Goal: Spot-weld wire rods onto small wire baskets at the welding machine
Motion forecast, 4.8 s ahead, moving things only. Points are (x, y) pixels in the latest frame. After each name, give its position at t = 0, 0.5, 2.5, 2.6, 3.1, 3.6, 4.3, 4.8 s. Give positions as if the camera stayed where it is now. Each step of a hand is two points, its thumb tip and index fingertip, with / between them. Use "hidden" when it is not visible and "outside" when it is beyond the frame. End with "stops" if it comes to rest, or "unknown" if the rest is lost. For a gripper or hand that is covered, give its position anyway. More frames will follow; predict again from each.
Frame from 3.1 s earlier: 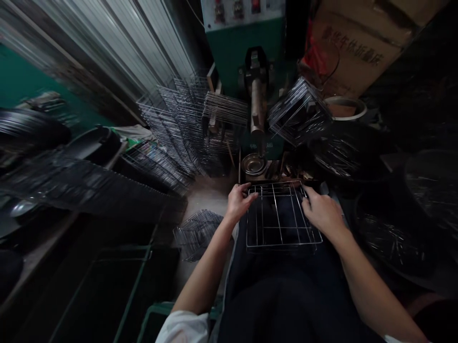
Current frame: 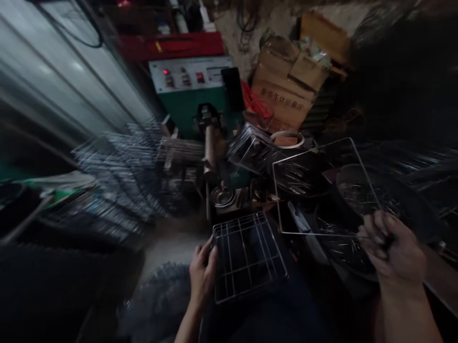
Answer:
small wire basket: (248, 255) (249, 256) (254, 252) (250, 259) (256, 275) (258, 226) (257, 235) hidden
rectangular wire frame: (326, 189) (251, 259) (255, 254) (252, 261) hidden hidden hidden hidden
right hand: (375, 216)/(380, 235) (286, 265)/(292, 279) (277, 248)/(272, 236) (277, 254)/(273, 240) (289, 271)/(283, 249) (357, 199)/(360, 200) (364, 204)/(366, 206) (352, 203)/(352, 204)

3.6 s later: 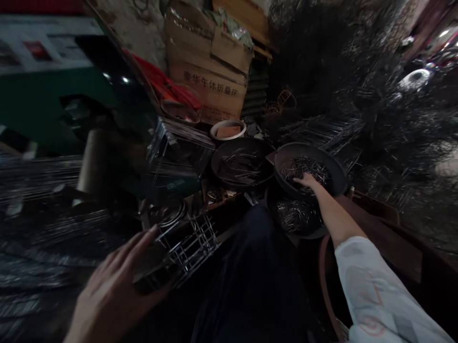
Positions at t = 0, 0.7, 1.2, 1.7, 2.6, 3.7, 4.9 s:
small wire basket: (182, 251) (196, 254) hidden hidden (135, 266) (121, 262) (122, 250)
short wire rods: hidden hidden hidden (305, 168) (151, 257) (140, 248) (134, 244)
left hand: (175, 269)/(160, 227) (186, 268)/(180, 231) unknown
right hand: (294, 176)/(297, 175) (299, 179)/(301, 180) (290, 181)/(291, 181) (297, 170)/(298, 174) (165, 256)/(146, 255) (153, 251)/(132, 249) (146, 248)/(126, 246)

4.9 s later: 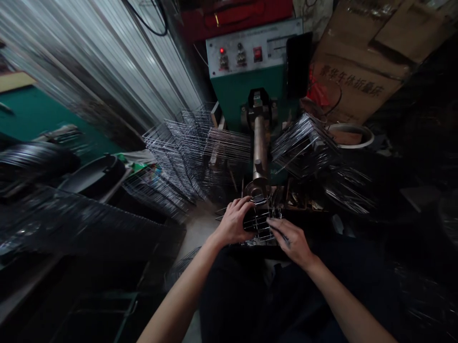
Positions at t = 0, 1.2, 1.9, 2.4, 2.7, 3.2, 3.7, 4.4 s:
small wire basket: (256, 220) (284, 262) (283, 263) (283, 265) (283, 265) (288, 276) (288, 282) (293, 286)
left hand: (254, 234)/(256, 207) (282, 245)/(278, 238) (282, 247)/(277, 240) (282, 248)/(277, 241) (281, 249)/(276, 242) (285, 276)/(279, 265) (285, 287)/(277, 276) (280, 272)/(272, 277)
right hand: (274, 231)/(265, 221) (315, 259)/(319, 267) (313, 257)/(318, 265) (307, 260)/(313, 270) (312, 254)/(315, 262) (317, 286)/(323, 293) (318, 303)/(324, 311) (321, 293)/(324, 303)

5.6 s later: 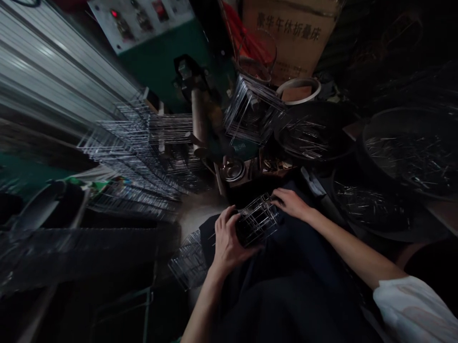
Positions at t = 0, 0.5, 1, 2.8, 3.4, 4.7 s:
small wire basket: (253, 222) (253, 219) (252, 214) (252, 210) (250, 215) (239, 236)
short wire rods: hidden (304, 201) (292, 203) hidden hidden hidden
pliers with yellow handles: hidden hidden hidden hidden (319, 212) (286, 258)
left hand: (260, 240)/(241, 214) (259, 234)/(246, 217) (258, 228)/(246, 211) (250, 223)/(240, 210) (253, 228)/(243, 211) (256, 254)/(245, 241)
right hand: (272, 201)/(272, 202) (302, 203)/(301, 200) (289, 205)/(288, 210) unknown

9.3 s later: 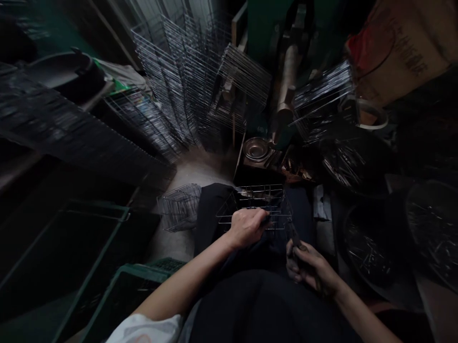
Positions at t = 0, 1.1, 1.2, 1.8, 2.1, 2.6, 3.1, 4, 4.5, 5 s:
pliers with yellow handles: (299, 250) (299, 252) (298, 247) (298, 250) (297, 248) (300, 254) (303, 262) (302, 259) (299, 251) (302, 261)
left hand: (272, 221)/(267, 215) (271, 219)/(266, 213) (271, 220)/(266, 213) (271, 219)/(267, 213) (271, 218)/(266, 213) (272, 222)/(267, 218) (275, 234)/(271, 231) (273, 229)/(271, 226) stops
right hand: (295, 247)/(291, 253) (301, 244)/(296, 254) (294, 246)/(290, 252) (301, 242)/(298, 253) (298, 242)/(293, 252) (303, 247)/(299, 259) (309, 271)/(291, 260) (305, 252)/(299, 265) (297, 257)/(291, 263) (304, 254)/(297, 266)

